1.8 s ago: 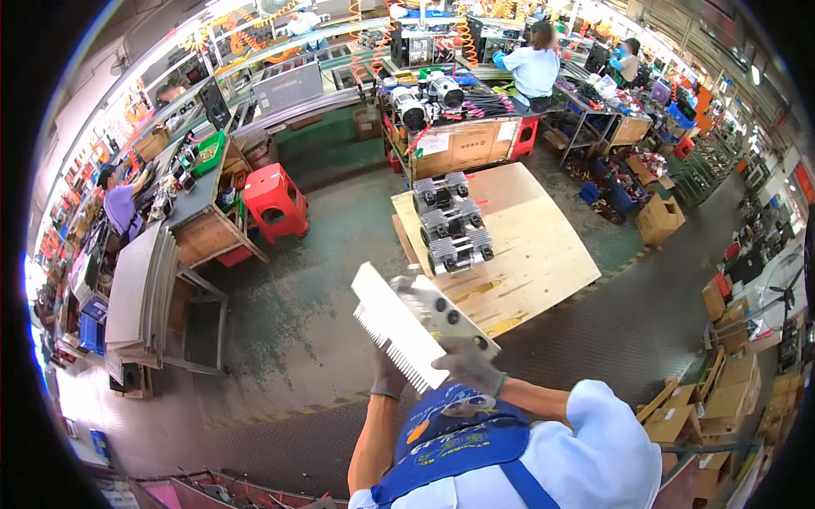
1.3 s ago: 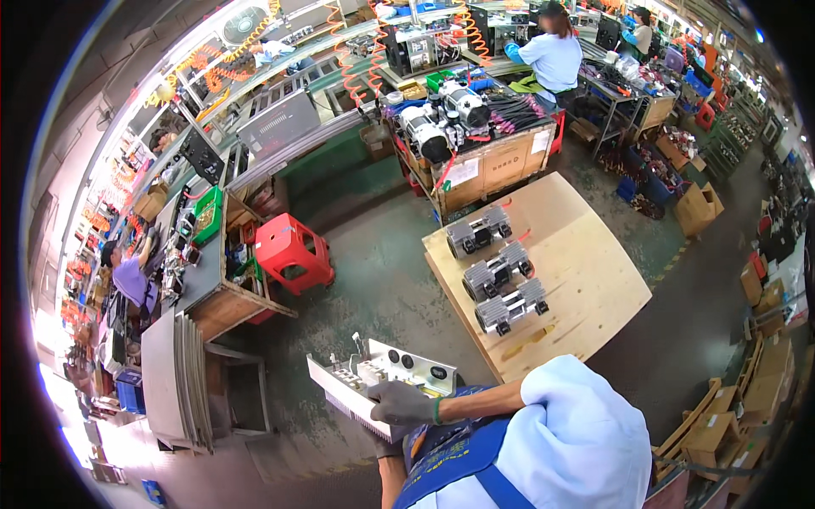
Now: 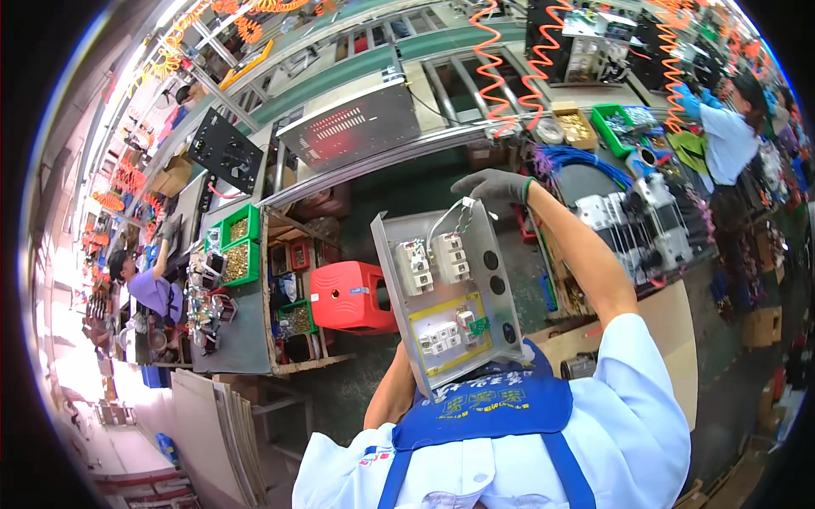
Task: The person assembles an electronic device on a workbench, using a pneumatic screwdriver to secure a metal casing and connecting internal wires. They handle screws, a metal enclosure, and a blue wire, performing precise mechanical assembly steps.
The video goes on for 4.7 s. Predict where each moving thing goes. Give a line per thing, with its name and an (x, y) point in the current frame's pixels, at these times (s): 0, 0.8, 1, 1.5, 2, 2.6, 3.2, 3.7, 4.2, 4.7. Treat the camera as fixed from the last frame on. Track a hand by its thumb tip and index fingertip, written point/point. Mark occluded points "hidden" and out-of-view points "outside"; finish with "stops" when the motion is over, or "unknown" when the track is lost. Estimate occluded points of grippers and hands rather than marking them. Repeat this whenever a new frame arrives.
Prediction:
finned aluminium heatsink module: hidden (338, 139) (321, 113) (312, 84) (330, 88) (366, 113) (367, 107) (375, 118) stops
right hand: (471, 201)/(456, 197) (357, 109)/(362, 110) (341, 89)/(345, 90) (330, 62)/(334, 64) (330, 67)/(344, 68) (390, 99)/(394, 115) (399, 60)/(406, 52) (403, 76)/(413, 71) stops

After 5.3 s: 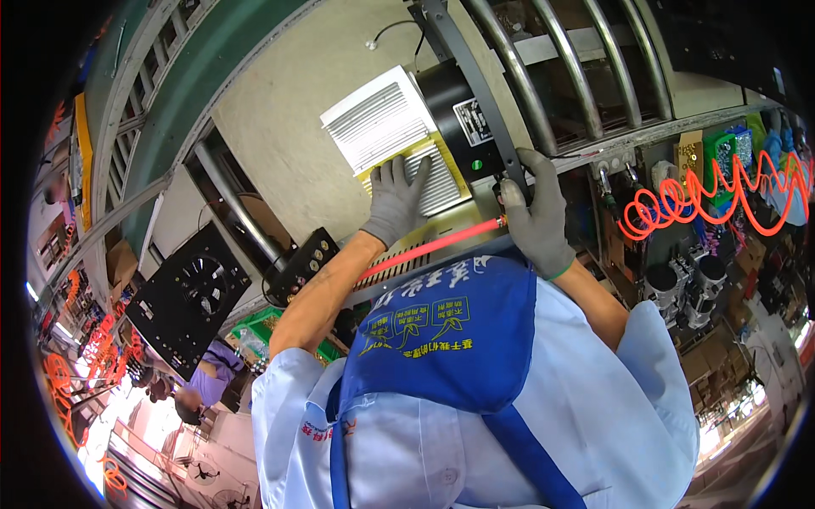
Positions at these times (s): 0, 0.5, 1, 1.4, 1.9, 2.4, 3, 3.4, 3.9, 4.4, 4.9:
finned aluminium heatsink module: (395, 144) (392, 144) (393, 144) (393, 145) (378, 142) stops
pneumatic screwdriver: hidden hidden hidden hidden hidden hidden (478, 234) (433, 265) (424, 275) (431, 273) (446, 279)
left hand: (419, 215)/(426, 160) (415, 215)/(423, 160) (416, 216)/(424, 160) (417, 207)/(405, 157) (302, 312)/(281, 310) (327, 328)/(320, 328) (318, 346)/(308, 348) (313, 346)/(308, 347) (316, 346)/(312, 347) (298, 327)/(287, 324) (296, 305)/(287, 300)
right hand: (510, 186)/(522, 155) (510, 185)/(524, 154) (510, 185)/(526, 153) (557, 159)/(567, 135) (603, 139)/(607, 127) (529, 184)/(533, 168) (492, 253)/(498, 240) (446, 281)/(452, 268) (440, 291)/(439, 276) (446, 291)/(447, 275) (457, 299)/(461, 285)

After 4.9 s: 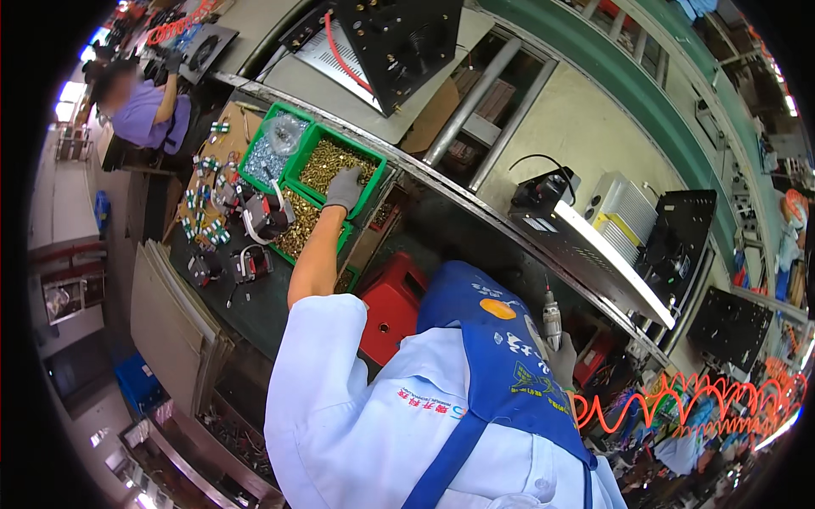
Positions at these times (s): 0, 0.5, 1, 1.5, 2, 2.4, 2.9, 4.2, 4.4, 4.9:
pneumatic screwdriver: (551, 322) (554, 328) (561, 335) (578, 341) (592, 353) (602, 354) (590, 358) stops
handful of brass screws: (358, 173) (336, 179) (365, 180) (565, 289) (582, 304) (605, 304) (599, 313) hidden hidden hidden
left hand: (358, 185)/(360, 171) (332, 172)/(332, 167) (371, 180)/(375, 173) (572, 282)/(572, 285) (587, 298)/(584, 303) (613, 301)/(606, 303) (607, 309)/(600, 312) (599, 343)/(588, 347) (599, 339)/(589, 343) (597, 352)/(587, 353)
right hand: (544, 342)/(554, 335) (547, 349)/(558, 341) (553, 354)/(562, 348) (573, 358)/(582, 353) (584, 374)/(586, 365) (593, 376)/(585, 368) (579, 376)/(579, 369) (567, 380)/(574, 367) (570, 385)/(568, 367) (573, 372)/(579, 357)

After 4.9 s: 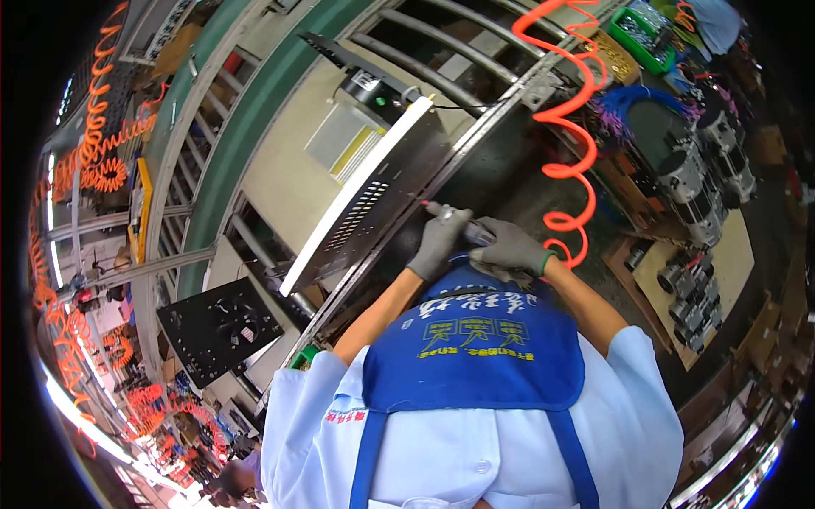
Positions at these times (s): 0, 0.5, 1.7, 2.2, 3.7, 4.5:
pneumatic screwdriver: (466, 227) (449, 222) (436, 227) (434, 225) (484, 231) (490, 233)
left hand: (466, 212)/(469, 221) (371, 190)/(390, 191) (364, 173)/(349, 172) (361, 172)/(346, 170) (415, 186)/(405, 192) (422, 194)/(423, 199)
right hand: (477, 255)/(474, 231) (458, 246)/(463, 232) (434, 244)/(449, 239) (433, 243)/(448, 234) (490, 256)/(503, 244) (496, 258)/(509, 247)

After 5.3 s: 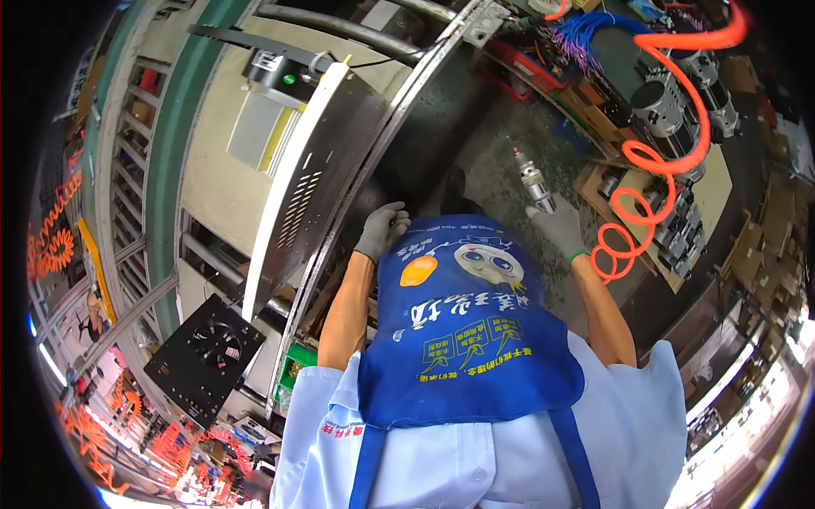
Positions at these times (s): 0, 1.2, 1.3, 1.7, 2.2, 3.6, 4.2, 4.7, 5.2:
pneumatic screwdriver: (536, 186) (495, 270) (491, 272) (489, 249) (462, 209) (399, 196) (397, 197) (415, 190) (435, 186)
handful of brass screws: hidden hidden hidden hidden (424, 172) hidden hidden hidden (389, 164)
left hand: (394, 212)/(402, 203) (470, 148)/(468, 145) (470, 149)/(468, 146) (471, 176)/(464, 183) (421, 174)/(431, 180) (357, 173)/(360, 168) (366, 195)/(369, 202) (360, 168)/(370, 170) (383, 155)/(392, 162)
right hand: (530, 210)/(545, 207) (477, 268)/(489, 270) (475, 270)/(487, 272) (476, 255)/(485, 258) (460, 233)/(470, 226) (402, 216)/(419, 206) (400, 216)/(414, 207) (425, 216)/(438, 202) (446, 213)/(456, 200)

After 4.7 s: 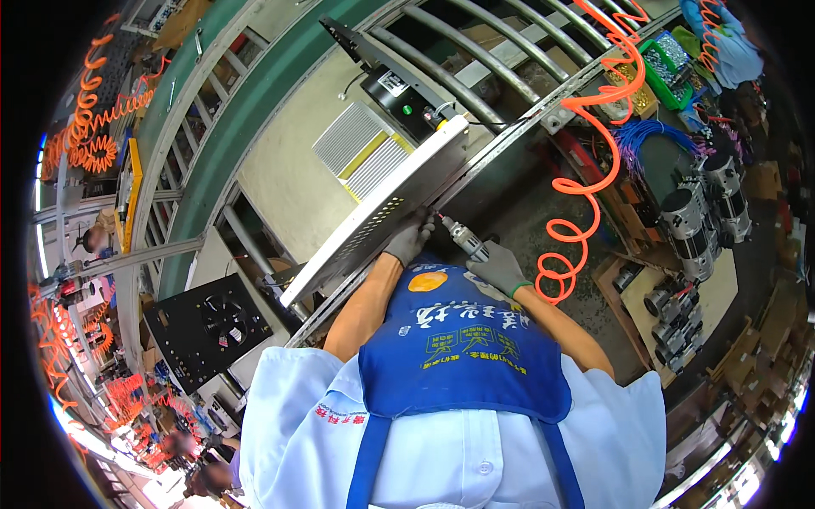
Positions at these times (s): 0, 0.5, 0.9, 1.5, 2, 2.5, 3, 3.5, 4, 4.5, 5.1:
pneumatic screwdriver: (467, 241) (486, 242) (475, 223) (474, 222) (471, 222) (468, 222) (468, 228) (469, 256) (434, 259) (431, 261) (425, 265)
handful of brass screws: hidden (451, 212) hidden hidden hidden hidden hidden (428, 236) hidden hidden hidden
left hand: (424, 207)/(431, 212) (449, 202)/(454, 211) (450, 191)/(453, 196) (451, 198)/(453, 201) (448, 199)/(451, 202) (436, 218)/(438, 215) (423, 219)/(427, 220) (423, 229)/(429, 233) (403, 230)/(408, 232) (404, 240)/(409, 245) (401, 252)/(408, 248)
right hand: (470, 265)/(483, 257) (490, 267)/(499, 259) (478, 244)/(491, 238) (474, 240)/(487, 237) (472, 242)/(485, 238) (467, 238)/(481, 235) (469, 249)/(482, 241) (479, 280)/(490, 266) (437, 279)/(451, 269) (431, 276)/(444, 271) (422, 282)/(437, 277)

